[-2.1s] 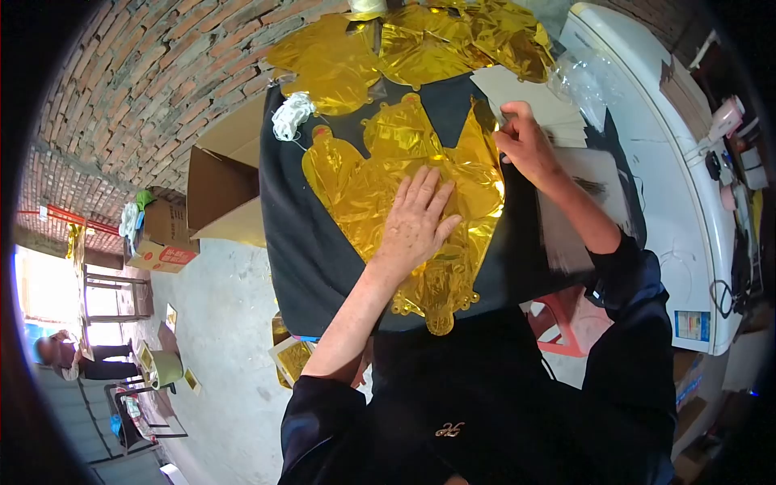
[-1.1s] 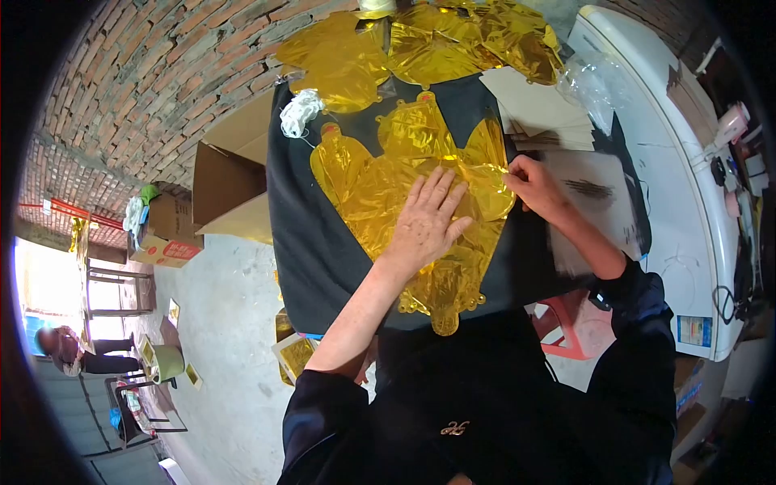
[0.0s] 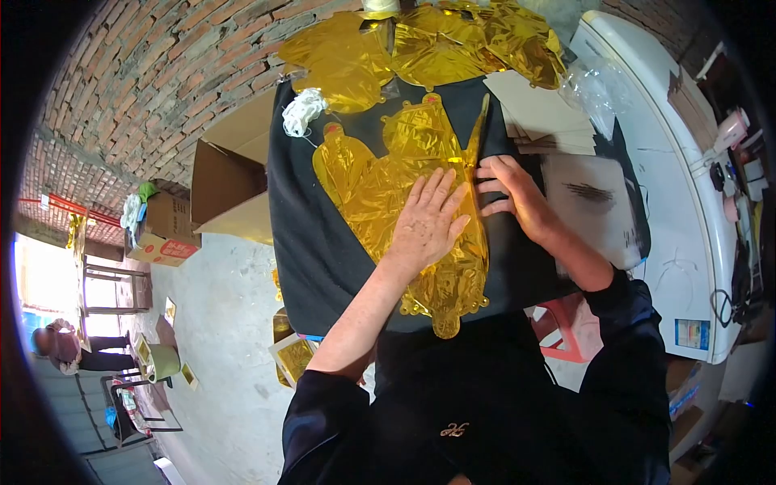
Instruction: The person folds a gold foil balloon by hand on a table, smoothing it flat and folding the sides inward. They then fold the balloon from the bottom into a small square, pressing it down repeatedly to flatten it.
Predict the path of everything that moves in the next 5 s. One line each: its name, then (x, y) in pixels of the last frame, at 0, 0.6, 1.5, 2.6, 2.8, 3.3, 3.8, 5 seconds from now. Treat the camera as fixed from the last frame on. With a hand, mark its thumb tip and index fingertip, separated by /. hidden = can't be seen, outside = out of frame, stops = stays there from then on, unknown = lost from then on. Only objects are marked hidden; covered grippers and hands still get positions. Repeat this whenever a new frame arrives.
left hand: (464, 218)/(461, 183) (464, 218)/(463, 184) (458, 224)/(453, 193) (427, 156)/(408, 155) (422, 159)/(402, 141) (430, 165)/(407, 121) (443, 177)/(440, 149) (440, 176)/(441, 146)
right hand: (494, 159)/(480, 164) (488, 190)/(476, 167) (472, 200)/(460, 174) (475, 201)/(454, 175) (476, 201)/(451, 175) (470, 206)/(449, 178) (471, 207)/(448, 184) (479, 261)/(486, 230)

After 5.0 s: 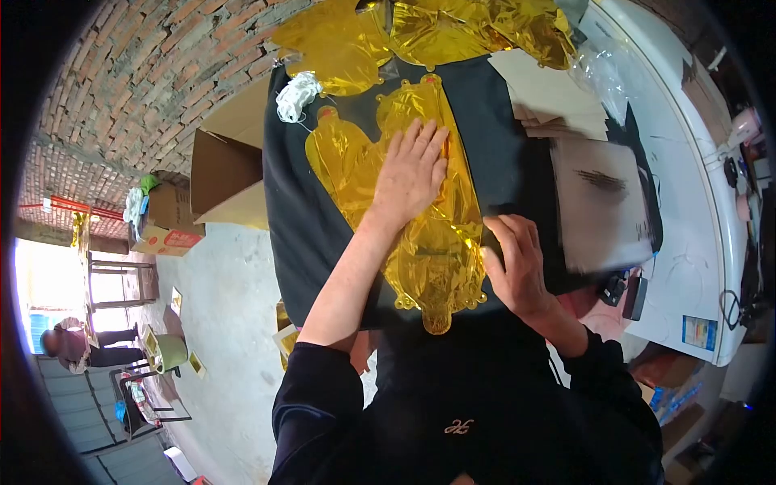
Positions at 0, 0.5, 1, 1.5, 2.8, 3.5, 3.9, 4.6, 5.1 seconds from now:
left hand: (442, 160)/(442, 128) (431, 155)/(432, 129) (430, 155)/(435, 132) (429, 155)/(436, 132) (470, 187)/(471, 152) (469, 187)/(470, 146) (469, 187)/(463, 147) (469, 187)/(460, 140) (465, 183)/(455, 137)
right hand: (484, 252)/(491, 220) (477, 256)/(482, 242) (474, 258)/(475, 249) (448, 266)/(455, 209) (463, 318)/(472, 258) (480, 237)/(475, 223) (482, 257)/(480, 246) (475, 147)/(470, 136) (477, 162)/(469, 136)

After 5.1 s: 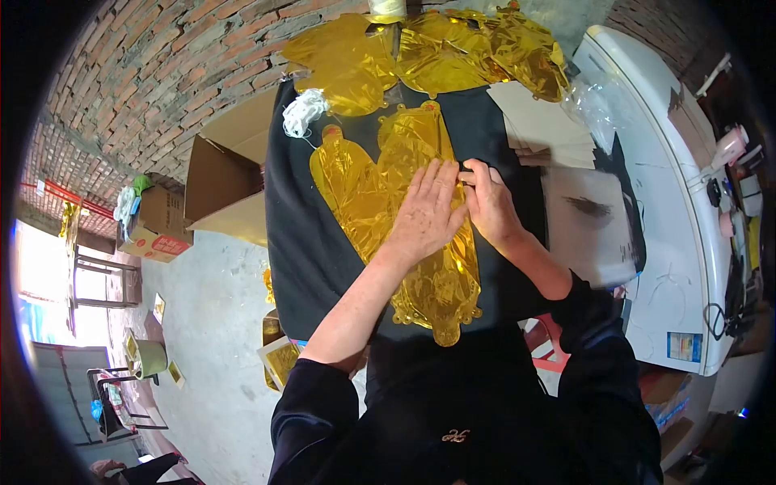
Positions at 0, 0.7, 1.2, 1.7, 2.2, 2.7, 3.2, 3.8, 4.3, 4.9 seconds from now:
left hand: (461, 207)/(454, 163) (448, 208)/(451, 164) (448, 207)/(447, 162) (435, 185)/(431, 140) (389, 174)/(374, 168) (394, 179)/(379, 171) (410, 191)/(390, 165) (415, 194)/(404, 167) (418, 195)/(402, 167) (418, 196)/(396, 166)
right hand: (472, 187)/(467, 162) (473, 267)/(466, 251) (460, 163)/(458, 153) (453, 183)/(448, 169) (443, 188)/(435, 172) (441, 190)/(437, 170) (440, 182)/(439, 168) (422, 128)/(433, 117) (401, 126)/(408, 114) (406, 128)/(403, 114)

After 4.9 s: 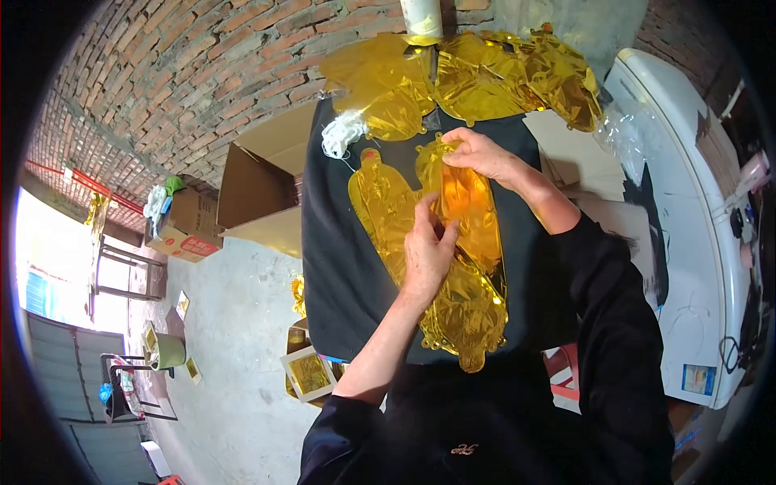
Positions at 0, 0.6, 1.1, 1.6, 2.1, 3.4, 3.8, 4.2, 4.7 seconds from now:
left hand: (454, 225)/(434, 196) (454, 226)/(439, 206) (451, 222)/(445, 223) (448, 218)/(443, 221) (447, 222)/(445, 224) (449, 227)/(438, 226) (485, 241)/(468, 201) (488, 246)/(467, 204) (487, 247)/(465, 207)
right hand: (444, 157)/(441, 142) (448, 150)/(444, 150) (455, 157)/(448, 157) (461, 164)/(447, 158) (466, 170)/(441, 163) (454, 171)/(447, 167) (454, 172)/(446, 169) (451, 171)/(446, 161) (461, 206)/(449, 192)

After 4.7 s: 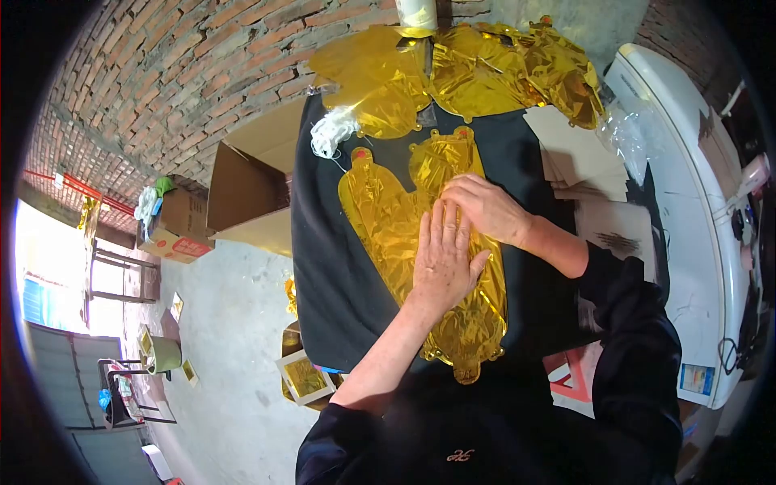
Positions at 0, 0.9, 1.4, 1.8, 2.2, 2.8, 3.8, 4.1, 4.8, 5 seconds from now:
gold foil balloon: (444, 246) (446, 248) (440, 252) (440, 249) (454, 252) (460, 254) stops
left hand: (486, 252)/(463, 209) (476, 249)/(464, 210) (383, 225)/(350, 199) (371, 223)/(339, 212) (408, 218)/(407, 218) (457, 223)/(450, 219) (450, 242)/(445, 203) (450, 243)/(446, 205) (452, 243)/(449, 205) (456, 247)/(451, 208)
right hand: (459, 208)/(446, 194) (444, 208)/(440, 180) (445, 211)/(440, 181) (452, 214)/(440, 184) (452, 213)/(440, 182) (488, 170)/(456, 163) (468, 181)/(459, 166) (460, 182)/(463, 160) (472, 290)/(461, 258) (470, 292)/(463, 261)

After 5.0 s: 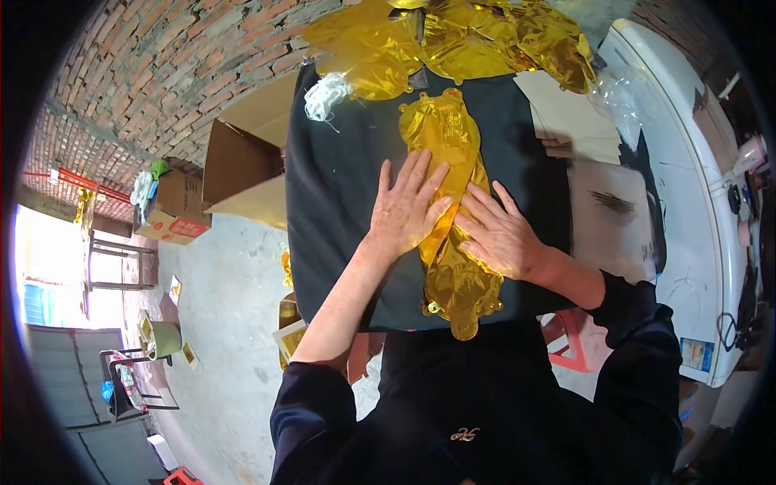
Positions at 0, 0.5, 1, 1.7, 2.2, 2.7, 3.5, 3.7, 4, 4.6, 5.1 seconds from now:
left hand: (448, 199)/(443, 163) (457, 192)/(451, 162) (462, 196)/(456, 162) (464, 198)/(454, 161) (463, 220)/(446, 176) unknown
right hand: (464, 246)/(456, 214) (461, 248)/(457, 216) (459, 258)/(458, 218) (444, 142)/(435, 134) (421, 150)/(434, 136) (410, 160)/(433, 132) (410, 159)/(430, 132) (412, 158)/(429, 128) (414, 155)/(431, 131) (414, 160)/(427, 128) (415, 155)/(428, 134)

